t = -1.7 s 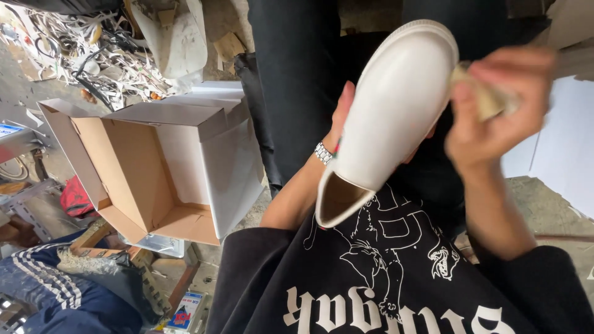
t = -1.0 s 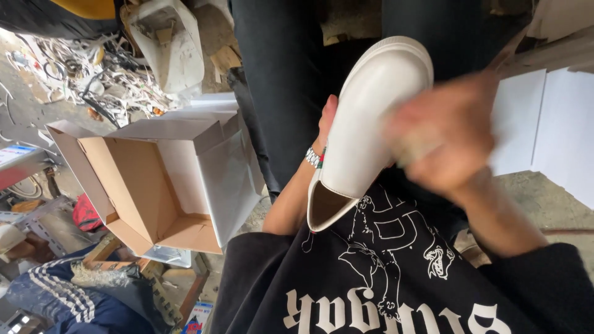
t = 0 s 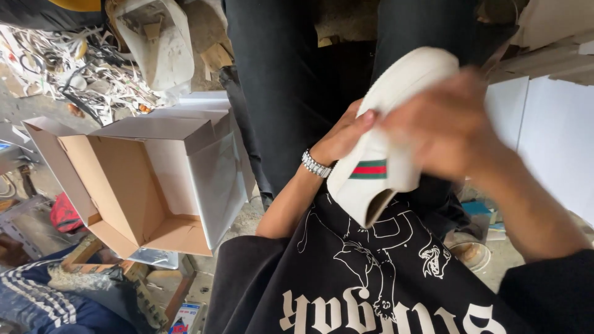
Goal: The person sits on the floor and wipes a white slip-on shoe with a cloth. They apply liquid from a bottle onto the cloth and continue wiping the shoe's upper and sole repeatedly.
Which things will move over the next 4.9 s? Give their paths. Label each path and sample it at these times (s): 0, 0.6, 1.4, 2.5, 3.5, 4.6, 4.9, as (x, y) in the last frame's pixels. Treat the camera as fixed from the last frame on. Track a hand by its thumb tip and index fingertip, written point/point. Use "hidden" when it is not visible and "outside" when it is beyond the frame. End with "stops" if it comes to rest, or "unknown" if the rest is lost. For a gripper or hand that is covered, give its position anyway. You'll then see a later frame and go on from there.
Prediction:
white slip-on shoe with green-red stripes: (385, 135) (382, 91) (372, 98) (422, 167) (368, 184) (375, 163) (369, 159)
folded beige cloth: (401, 148) (407, 99) (388, 173) (535, 155) (398, 170) (415, 151) (364, 178)
left hand: (368, 106)/(394, 110) (365, 73)/(351, 36) (352, 66)/(340, 33) (307, 141)/(290, 114) (365, 145)/(405, 114) (377, 173)/(376, 153) (359, 175)/(369, 146)
right hand: (413, 106)/(398, 104) (399, 91)/(394, 82) (406, 149)/(385, 145) (519, 168)/(505, 153) (397, 149)/(395, 145) (396, 151)/(402, 139) (382, 158)/(366, 151)

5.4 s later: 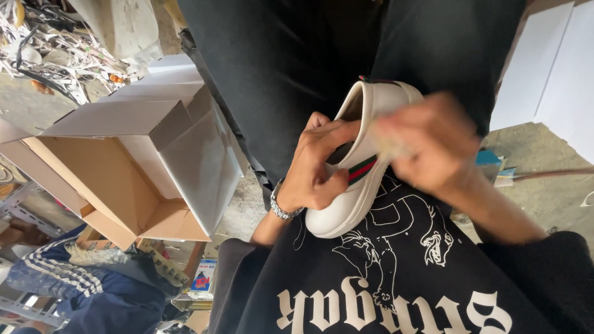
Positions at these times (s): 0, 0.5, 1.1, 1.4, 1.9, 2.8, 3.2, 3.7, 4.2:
white slip-on shoe with green-red stripes: (364, 160) (362, 163) (352, 157) (350, 156) (352, 150) (374, 173) (413, 182) (445, 155) (425, 112)
folded beige cloth: (390, 144) (404, 123) (390, 123) (369, 142) (337, 170) (425, 132) outside outside (426, 182)
left hand: (339, 177)/(369, 135) (341, 174)/(373, 138) (319, 152)/(358, 119) (319, 149)/(357, 119) (322, 149)/(359, 121) (360, 189)/(382, 140) (362, 232)/(392, 189) (425, 217)/(431, 206) (390, 196)/(414, 145)
right hand: (380, 124)/(381, 119) (399, 160)/(385, 146) (378, 116)/(365, 107) (353, 146)/(346, 137) (353, 148)/(343, 139) (393, 130)/(412, 136) outside outside (415, 164)/(433, 153)

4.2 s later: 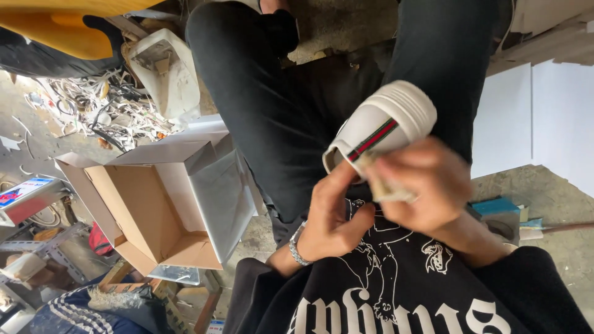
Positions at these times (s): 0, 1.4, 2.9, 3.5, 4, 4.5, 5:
white slip-on shoe with green-red stripes: (381, 130) (374, 138) (356, 115) (354, 114) (340, 109) stops
folded beige cloth: (385, 181) (473, 154) (439, 166) (391, 191) (374, 178) (388, 172) (373, 165)
left hand: (366, 202)/(374, 154) (392, 198)/(371, 188) (386, 178)/(375, 170) (380, 178)/(369, 173) (364, 173)/(353, 173) (365, 171)/(356, 160) (370, 168)/(363, 157)
right hand: (375, 167)/(387, 157) (451, 159)/(467, 132) (413, 158)/(424, 154) (383, 172)/(395, 170) (368, 171)/(363, 162) (379, 154)/(370, 160) (363, 147)/(361, 150)

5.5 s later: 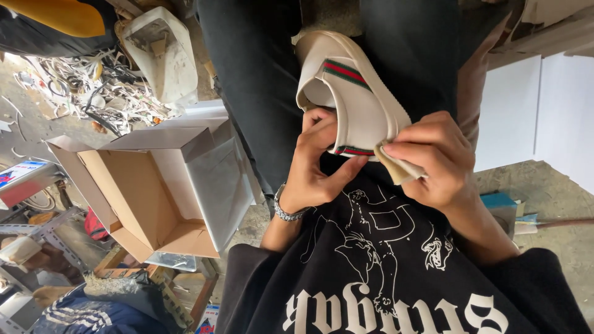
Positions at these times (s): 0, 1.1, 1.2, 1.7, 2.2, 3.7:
white slip-on shoe with green-red stripes: (353, 96) (378, 114) (375, 115) (377, 113) (377, 110) (352, 137)
folded beige cloth: (399, 165) (428, 187) (454, 162) (429, 185) (461, 153) (462, 155)
left hand: (364, 156)/(359, 153) (411, 179)/(402, 177) (412, 178)/(403, 178) (411, 178)/(399, 176) (409, 179)/(400, 176) (363, 209)/(340, 202)
right hand: (387, 154)/(390, 146) (417, 164)/(427, 162) (430, 146)/(443, 147) (420, 168)/(430, 166) (429, 156)/(443, 153) (439, 160)/(449, 137)

